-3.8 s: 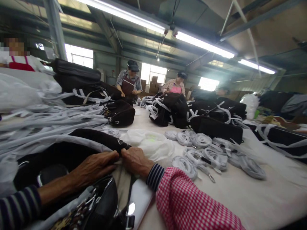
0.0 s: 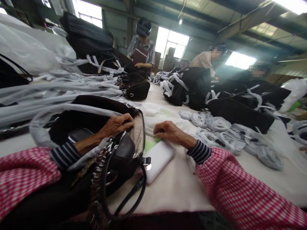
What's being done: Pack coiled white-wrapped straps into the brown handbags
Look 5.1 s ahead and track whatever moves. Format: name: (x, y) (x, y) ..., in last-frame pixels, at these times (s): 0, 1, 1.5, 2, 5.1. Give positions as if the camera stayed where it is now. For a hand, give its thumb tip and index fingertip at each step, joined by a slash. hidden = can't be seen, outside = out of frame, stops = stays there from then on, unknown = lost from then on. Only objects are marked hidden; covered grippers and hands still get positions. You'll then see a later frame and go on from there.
dark brown handbag with wrapped handles: (90, 157) (91, 156) (89, 149) (92, 150) (113, 137)
white power bank: (157, 160) (155, 165) (157, 173) (167, 197) (53, 185)
left hand: (133, 123)/(131, 125) (134, 127)/(132, 127) (134, 126)/(133, 125) (134, 126)/(132, 126) (144, 93)/(141, 91)
right hand: (156, 136)/(156, 138) (172, 164)/(152, 154) (175, 175)/(163, 165) (180, 219)/(173, 186) (85, 191)/(82, 159)

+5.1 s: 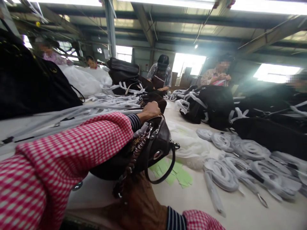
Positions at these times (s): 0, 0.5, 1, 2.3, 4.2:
dark brown handbag with wrapped handles: (132, 150) (132, 149) (126, 159) (131, 165) (137, 163)
left hand: (162, 111)/(159, 110) (163, 110)/(159, 109) (171, 119)/(168, 121) (165, 153)/(162, 157) (169, 156)/(163, 160)
right hand: (108, 198)/(110, 167) (130, 176)/(122, 162) unknown

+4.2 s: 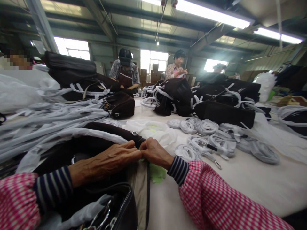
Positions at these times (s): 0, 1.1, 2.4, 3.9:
dark brown handbag with wrapped handles: (94, 185) (87, 184) stops
left hand: (136, 160)/(131, 167) (133, 163)/(135, 168) (132, 167)/(138, 171) (129, 164)/(127, 170)
right hand: (142, 155)/(140, 157) (136, 158)/(139, 154) (138, 157)/(136, 158) (141, 171)/(136, 166)

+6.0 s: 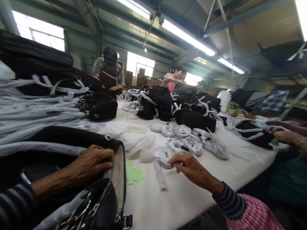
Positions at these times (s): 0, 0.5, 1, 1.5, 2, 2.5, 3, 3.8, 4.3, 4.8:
dark brown handbag with wrapped handles: (65, 182) (56, 188) (59, 186) (61, 186) (65, 184) (62, 184) (52, 193) (49, 195) (52, 195) (52, 194)
coiled white-wrapped strap: (166, 157) (166, 157) (166, 157) (166, 157) (166, 157) (164, 156) (154, 172) (150, 175) (153, 177) (151, 179)
left hand: (114, 162)/(108, 166) (113, 161)/(109, 166) (113, 161)/(109, 165) (113, 160)/(109, 165) (114, 162)/(108, 166) (116, 162)/(111, 169) (114, 158)/(114, 158) (117, 157)/(121, 156) (114, 163)/(115, 163) (114, 163)/(114, 164)
right hand: (176, 164)/(168, 165) (155, 154)/(154, 154) (174, 171)/(178, 175) (161, 156)/(162, 157) (178, 177)/(179, 180) (160, 169)/(158, 174) (133, 159)/(137, 162) (128, 160)/(133, 164) (140, 161)/(142, 164) (121, 165)/(122, 162)

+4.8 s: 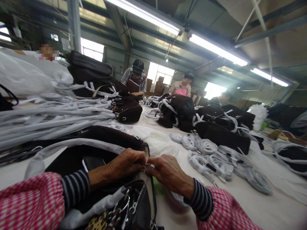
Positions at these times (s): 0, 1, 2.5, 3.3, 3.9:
coiled white-wrapped strap: (177, 194) (177, 200) (177, 194) (175, 190) (174, 198)
left hand: (142, 167)/(142, 167) (144, 166)/(143, 166) (145, 166)/(142, 167) (144, 161)/(142, 162) (144, 159)/(140, 162)
right hand: (148, 171)/(149, 167) (155, 185)/(149, 162) (155, 174)/(153, 172) (151, 172)/(150, 171) (151, 172)/(149, 173)

